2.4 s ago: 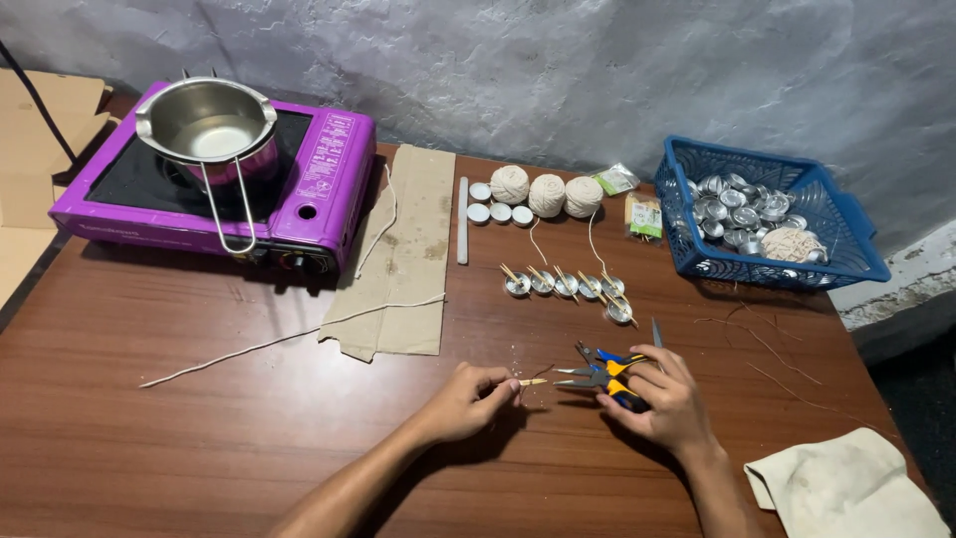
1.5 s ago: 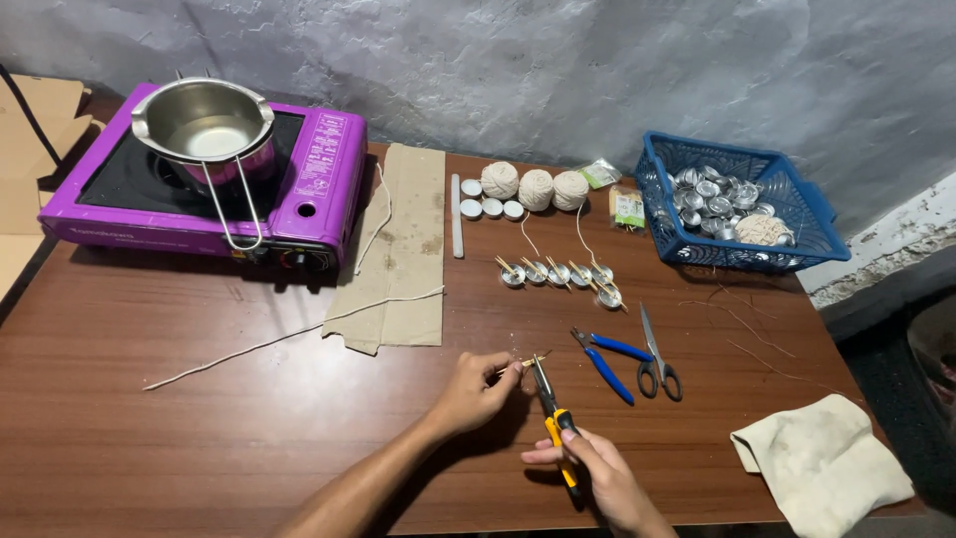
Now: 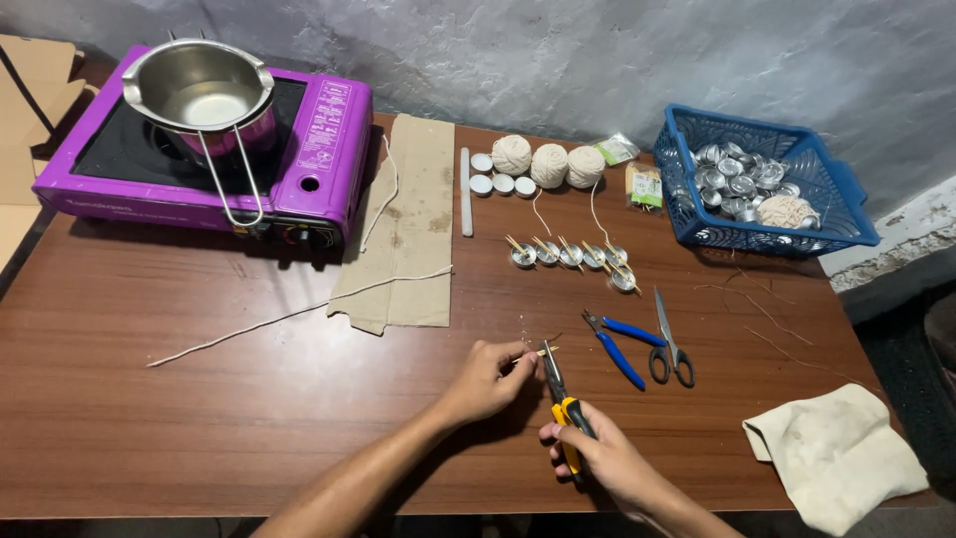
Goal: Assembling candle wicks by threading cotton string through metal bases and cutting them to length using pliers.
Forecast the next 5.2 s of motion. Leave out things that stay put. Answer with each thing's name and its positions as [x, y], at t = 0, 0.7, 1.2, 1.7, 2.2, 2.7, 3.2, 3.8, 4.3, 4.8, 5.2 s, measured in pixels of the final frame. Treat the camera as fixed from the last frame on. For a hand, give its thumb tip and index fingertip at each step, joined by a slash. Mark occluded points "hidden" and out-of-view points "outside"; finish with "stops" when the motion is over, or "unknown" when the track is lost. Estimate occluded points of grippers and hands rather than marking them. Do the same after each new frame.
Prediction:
yellow and black needle-nose pliers: [565, 408] [558, 401] [559, 404] [557, 401] [558, 399] [557, 396] [555, 397] [555, 395] [587, 387] [584, 333] [571, 329]
left hand: [538, 354]/[542, 381] [533, 351]/[536, 375] [533, 355]/[535, 380] [532, 357]/[535, 381] [533, 357]/[531, 382] [532, 356]/[530, 383] [531, 358]/[522, 386] [532, 358]/[526, 385] [525, 351]/[520, 376] [538, 362]/[535, 385] [536, 359]/[532, 380]
right hand: [552, 426]/[551, 424] [558, 437]/[540, 426] [564, 451]/[558, 435] [567, 445]/[535, 427] [562, 445]/[556, 428] [564, 439]/[536, 421] [561, 436]/[534, 421] [558, 439]/[550, 423] [597, 428]/[564, 403] [557, 360]/[562, 343] [545, 353]/[551, 342]

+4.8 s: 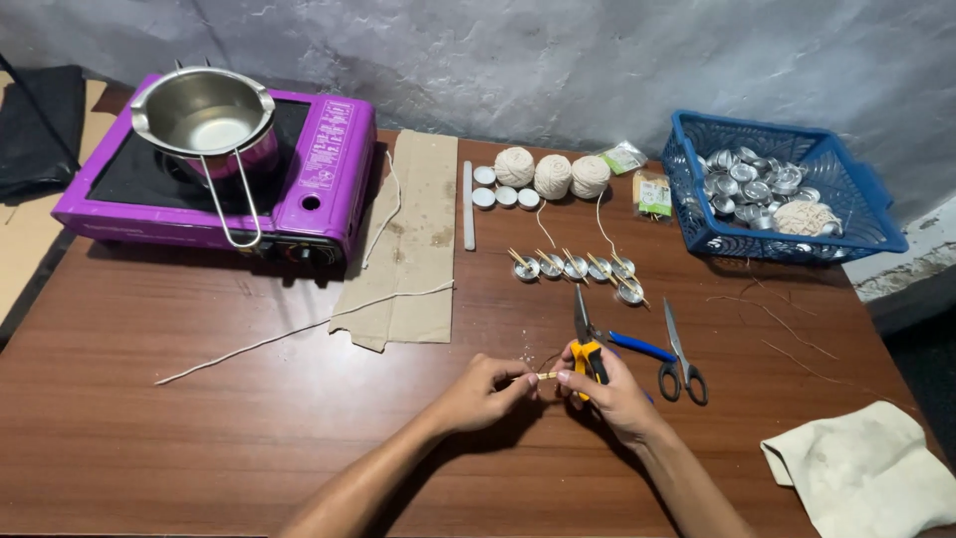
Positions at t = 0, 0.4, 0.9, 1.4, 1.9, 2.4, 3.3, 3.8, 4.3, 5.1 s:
yellow and black needle-nose pliers: [586, 347] [572, 342] [570, 343] [610, 316] [635, 318] [591, 347] [582, 353] stops
small wooden stick wick holder: [542, 377] [537, 373] [540, 370] [532, 362] [514, 344] [521, 355] [521, 364] stops
left hand: [537, 377]/[534, 400] [535, 373]/[532, 395] [536, 371]/[536, 394] [525, 362]/[518, 387] [509, 347]/[497, 368] [514, 360]/[506, 378] [520, 368]/[511, 384] [522, 367]/[511, 385] [522, 364]/[513, 383] [524, 365]/[520, 386]
right hand: [557, 374]/[564, 357] [545, 367]/[553, 356] [543, 366]/[553, 356] [594, 337]/[586, 309] [618, 331]/[618, 304] [598, 354]/[585, 335] [593, 359]/[574, 342] [591, 356]/[573, 340] stops

